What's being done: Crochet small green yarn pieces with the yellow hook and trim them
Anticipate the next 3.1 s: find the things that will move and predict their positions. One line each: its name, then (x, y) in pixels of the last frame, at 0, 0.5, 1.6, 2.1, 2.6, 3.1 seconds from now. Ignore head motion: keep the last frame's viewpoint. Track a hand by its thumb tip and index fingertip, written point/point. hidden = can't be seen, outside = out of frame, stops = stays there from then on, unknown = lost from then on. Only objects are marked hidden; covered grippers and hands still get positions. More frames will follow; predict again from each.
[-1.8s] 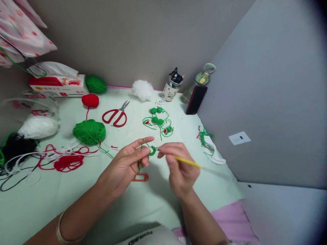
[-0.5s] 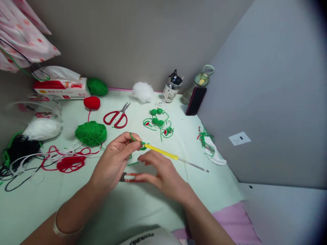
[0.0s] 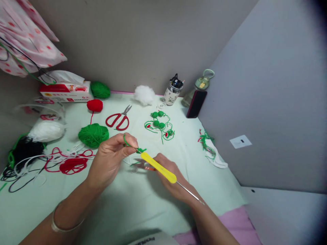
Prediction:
yellow crochet hook: (159, 168) (164, 174) (165, 176) (166, 176) (169, 178) (169, 176)
small green crochet piece in progress: (141, 150) (145, 154) (147, 156) (147, 156) (152, 160) (153, 160)
orange thread snips: (149, 167) (155, 158) (153, 160) (157, 159) (173, 149) (167, 154)
left hand: (138, 147)/(133, 148) (143, 149)/(139, 151) (143, 151)/(141, 154) (143, 153)/(142, 154) (147, 157)/(146, 159) (150, 158)/(150, 158)
right hand: (154, 165)/(149, 168) (161, 160)/(150, 161) (158, 161)/(146, 168) (160, 159)/(148, 166) (160, 158)/(159, 157) (156, 158)/(157, 160)

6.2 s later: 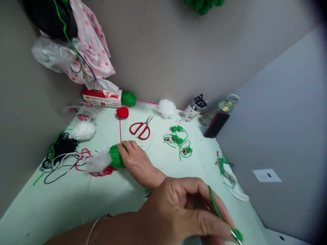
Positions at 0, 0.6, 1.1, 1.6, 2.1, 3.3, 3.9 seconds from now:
small green crochet piece in progress: (238, 235) outside hidden hidden hidden hidden hidden
large green yarn ball: (117, 157) (142, 144) (153, 153) (156, 153) (156, 157) (150, 144) (136, 109)
small tuft of white stuffing: (98, 162) (125, 149) (132, 165) (156, 107) stops
left hand: outside/(226, 224) outside/(231, 237) outside/(235, 244) unknown
right hand: (124, 153)/(117, 148) (150, 145)/(141, 142) (162, 145)/(154, 138) (163, 153)/(159, 144) (170, 143)/(166, 136) (149, 146)/(148, 133) (87, 141)/(79, 126)

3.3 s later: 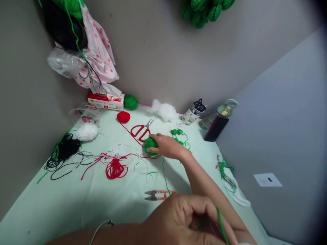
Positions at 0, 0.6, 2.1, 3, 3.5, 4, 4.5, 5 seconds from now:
yellow crochet hook: hidden hidden hidden (212, 179) (215, 177) (211, 172) (215, 175) (211, 169)
small green crochet piece in progress: hidden hidden hidden (179, 159) (189, 171) stops
large green yarn ball: (151, 146) (138, 112) stops
white yarn ball: (87, 131) (86, 132) (90, 114) (85, 128) stops
left hand: outside outside/(215, 222) (223, 215)/(201, 210) (178, 151)/(176, 155) (188, 164)/(186, 165) (187, 164)/(186, 156) (187, 167)/(184, 154) (187, 166)/(184, 153)
right hand: (150, 147)/(149, 135) (90, 142)/(84, 127) (93, 109)/(91, 113) (122, 125)/(119, 129) (198, 171)/(193, 167) (200, 167)/(194, 162) (195, 168)/(195, 165) (196, 167)/(193, 164)

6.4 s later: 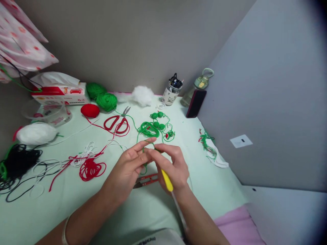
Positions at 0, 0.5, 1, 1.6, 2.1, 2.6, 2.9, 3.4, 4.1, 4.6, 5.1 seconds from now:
yellow crochet hook: (167, 179) (187, 151) (186, 144) (169, 182) (185, 161) (186, 144) (168, 182) (185, 166) (180, 178) (168, 177) (182, 155)
right hand: (156, 158)/(149, 151) (169, 149)/(163, 148) (173, 146)/(166, 149) (159, 160)/(148, 157) (166, 153)/(161, 150) (175, 146)/(167, 149) (158, 161)/(148, 157) (165, 155)/(158, 151) (161, 160)/(152, 158) (158, 157)/(149, 155) (166, 152)/(160, 152)

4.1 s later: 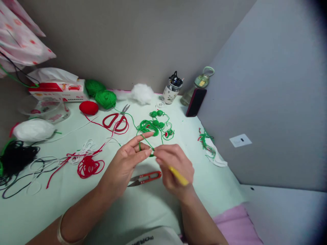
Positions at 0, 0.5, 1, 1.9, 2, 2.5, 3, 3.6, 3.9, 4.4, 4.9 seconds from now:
yellow crochet hook: (178, 176) (166, 175) (180, 153) (178, 159) (180, 159) (189, 145) (184, 143) (188, 159) (183, 151) (163, 181) (165, 176)
left hand: (151, 147)/(151, 133) (154, 150)/(153, 133) (154, 150)/(157, 139) (154, 150)/(153, 136) (154, 149)/(154, 136) (150, 146)/(154, 138) (154, 147)/(154, 136) (150, 145)/(152, 135) (154, 150)/(152, 134) (153, 148)/(152, 135) (156, 153)/(153, 135)
right hand: (159, 158)/(150, 155) (157, 154)/(148, 152) (164, 149)/(158, 149) (161, 151)/(155, 148) (161, 152)/(154, 148) (176, 143)/(170, 143) (173, 144)/(165, 147) (169, 151)/(162, 148) (166, 147)/(159, 147) (154, 161)/(147, 156) (156, 155)/(148, 152)

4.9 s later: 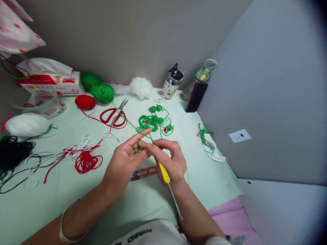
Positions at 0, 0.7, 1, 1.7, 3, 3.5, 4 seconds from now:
yellow crochet hook: (164, 171) (188, 142) (190, 151) (184, 143) (187, 138) (184, 163) (181, 149)
right hand: (155, 150)/(146, 147) (172, 142)/(163, 143) (168, 146)/(160, 143) (168, 141)/(161, 142) (177, 137)/(169, 140) (161, 151)/(153, 148) (163, 146)/(156, 145)

